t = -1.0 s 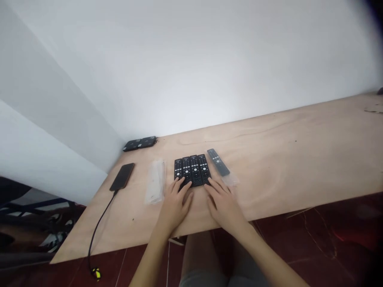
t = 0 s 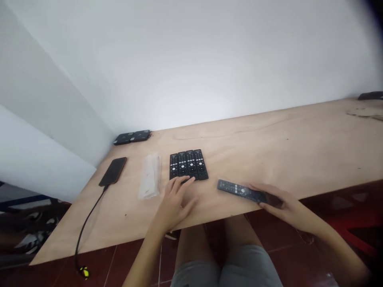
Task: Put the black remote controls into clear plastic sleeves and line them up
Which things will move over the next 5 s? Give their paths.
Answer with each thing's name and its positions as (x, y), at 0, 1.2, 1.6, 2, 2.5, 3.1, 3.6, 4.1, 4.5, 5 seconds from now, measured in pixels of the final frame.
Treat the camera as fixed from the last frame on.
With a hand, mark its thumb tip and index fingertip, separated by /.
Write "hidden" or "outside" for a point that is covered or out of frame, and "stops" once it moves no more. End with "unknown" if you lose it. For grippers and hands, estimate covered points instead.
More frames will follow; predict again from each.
black remote control: (248, 194) (190, 198) (189, 198) (190, 202) (193, 203) (246, 182) (229, 165) (214, 163) stops
clear plastic sleeve: (251, 195) (196, 195) (195, 195) (194, 200) (195, 202) (202, 201) (204, 201) (200, 203) (200, 203) (197, 202)
left hand: (193, 197)/(195, 179) (185, 204)/(186, 191) (182, 205)/(185, 191) (183, 208)/(187, 195) (187, 211)/(189, 195) (192, 214)/(192, 200) (187, 208)/(190, 203) (187, 207)/(189, 202) (179, 201)/(178, 206) (178, 203)/(182, 205)
right hand: (261, 202)/(252, 185) (215, 189)/(214, 189) (216, 182)/(211, 188) (206, 193)/(204, 195) (206, 194)/(207, 199) (262, 172)/(262, 174) (239, 174)/(236, 170) (211, 192)/(208, 195) (227, 199)/(222, 198) (217, 194)/(211, 193)

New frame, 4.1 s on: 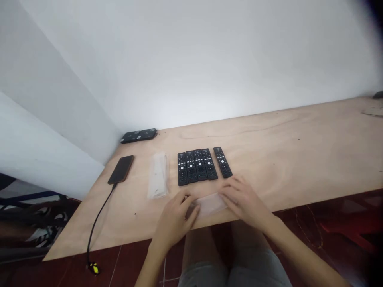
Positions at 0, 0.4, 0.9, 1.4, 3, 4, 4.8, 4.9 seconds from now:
black remote control: (183, 169) (183, 169) (183, 169) (183, 169) (183, 169) (183, 169) (183, 171) (185, 181)
clear plastic sleeve: (211, 205) (211, 205) (208, 203) (205, 199) (154, 175) (158, 174) stops
left hand: (197, 208)/(199, 203) (189, 202)/(187, 207) (189, 205)/(193, 207) (192, 201)/(182, 189) (159, 170)/(154, 161) (186, 183)/(191, 179) (185, 192)/(190, 183) (190, 200)/(195, 192)
right hand: (222, 194)/(218, 197) (237, 201)/(232, 199) (229, 195)/(222, 194) (208, 198)/(206, 201) (221, 190)/(215, 189) (228, 184)/(219, 176) (223, 192)/(229, 197) (222, 195)/(228, 198)

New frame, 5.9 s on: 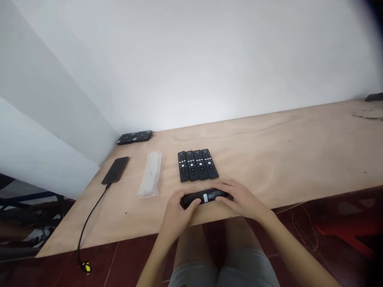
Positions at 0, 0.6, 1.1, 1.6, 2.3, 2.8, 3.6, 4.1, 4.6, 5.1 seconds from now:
black remote control: (205, 197) (205, 195) (205, 196) (203, 198) (206, 199) (211, 193) (221, 192) (227, 200) (224, 198) (219, 199)
clear plastic sleeve: (151, 174) (151, 174) (151, 174) (151, 174) (151, 174) (151, 175) (176, 186) (178, 187) (179, 185) (174, 190)
left hand: (196, 198)/(194, 194) (192, 197)/(196, 190) (183, 202)/(185, 191) (187, 208)/(189, 195) (197, 206)/(201, 194) (142, 192)/(143, 185) (187, 202)/(188, 205) (197, 198)/(199, 201) (196, 205)/(205, 201) (200, 205)/(205, 190)
right hand: (218, 198)/(210, 186) (218, 201)/(211, 189) (218, 200)/(211, 190) (218, 201)/(210, 190) (218, 205)/(210, 192) (221, 192)/(213, 193) (227, 201)/(218, 188) (236, 210)/(226, 195) (231, 206)/(222, 191) (228, 206)/(219, 191)

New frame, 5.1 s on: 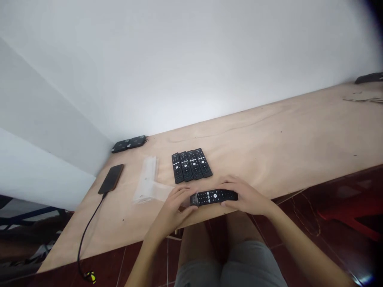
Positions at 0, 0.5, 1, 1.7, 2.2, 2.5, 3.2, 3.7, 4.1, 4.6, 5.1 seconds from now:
black remote control: (212, 197) (202, 197) (183, 202) (180, 201) (167, 187) (167, 176) (166, 171) stops
black remote control: (177, 168) (177, 168) (177, 168) (177, 168) (177, 168) (177, 168) (179, 181) (202, 199) (194, 201) (196, 199) (198, 198)
clear plastic sleeve: (168, 193) (165, 202) (181, 202) (186, 204) (169, 195) (168, 182) (166, 176) stops
left hand: (195, 205)/(199, 190) (193, 208)/(194, 185) (206, 203)/(211, 186) (192, 213)/(193, 208) (176, 193)/(178, 191) (173, 181)/(174, 175) (173, 191)/(185, 183) (192, 210)/(198, 199) (182, 208)/(186, 200) (189, 201)/(189, 195) (192, 208)/(193, 197)
right hand: (223, 203)/(212, 189) (222, 195)/(216, 178) (210, 195)/(203, 181) (224, 189)/(227, 196) (225, 190)/(224, 194) (224, 191)/(223, 195) (222, 196)/(223, 197) (220, 203)/(215, 193) (215, 195)/(209, 196) (211, 201)/(204, 188) (211, 202)/(204, 190)

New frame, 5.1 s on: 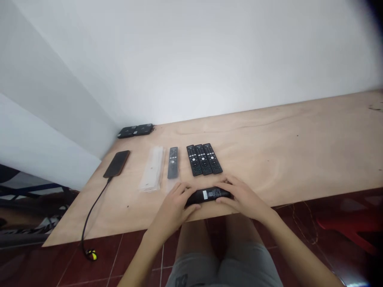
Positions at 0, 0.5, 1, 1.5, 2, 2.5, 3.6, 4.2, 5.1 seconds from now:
black remote control: (206, 195) (205, 195) (204, 196) (206, 196) (207, 198) (212, 193) (233, 199) (226, 200) (202, 201)
clear plastic sleeve: (151, 168) (151, 168) (151, 168) (151, 168) (151, 168) (151, 168) (177, 188) (177, 204) (193, 203)
left hand: (197, 203)/(200, 192) (179, 207)/(178, 194) (194, 205)/(197, 189) (199, 204)/(201, 190) (198, 204)/(202, 195) (167, 193)/(174, 184) (202, 200)/(206, 198) (203, 207)/(208, 191) (211, 202)/(217, 183)
right hand: (217, 199)/(212, 187) (218, 199)/(212, 187) (218, 201)/(211, 188) (217, 204)/(209, 189) (218, 204)/(210, 191) (221, 195)/(213, 190) (236, 208)/(227, 192) (230, 207)/(221, 192) (225, 191)/(215, 181)

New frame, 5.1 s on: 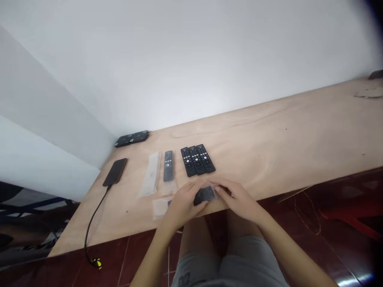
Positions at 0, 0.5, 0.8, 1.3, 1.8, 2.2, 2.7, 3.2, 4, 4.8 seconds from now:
black remote control: (191, 199) (192, 197) (193, 200) (189, 204) (177, 169) (176, 164) stops
black remote control: (188, 162) (188, 162) (188, 162) (188, 162) (188, 162) (188, 162) (207, 194) (198, 200) (200, 196) (199, 196)
clear plastic sleeve: (184, 202) (193, 197) (200, 204) (193, 216) (177, 175) (176, 169) stops
left hand: (205, 200)/(209, 181) (206, 201)/(212, 192) (196, 213)/(210, 208) (193, 213)/(194, 213) (179, 173)/(184, 167) (179, 175)/(191, 166) (213, 209)/(219, 195) (189, 202)/(192, 197) (192, 203)/(193, 192) (188, 206)/(188, 192)
right hand: (216, 188)/(207, 180) (220, 190)/(219, 187) (230, 185)/(229, 188) (228, 190)/(226, 192) (229, 191)/(225, 191) (228, 190)/(225, 193) (226, 208)/(219, 191) (218, 192)/(210, 186) (215, 200)/(207, 186) (216, 199)/(207, 187)

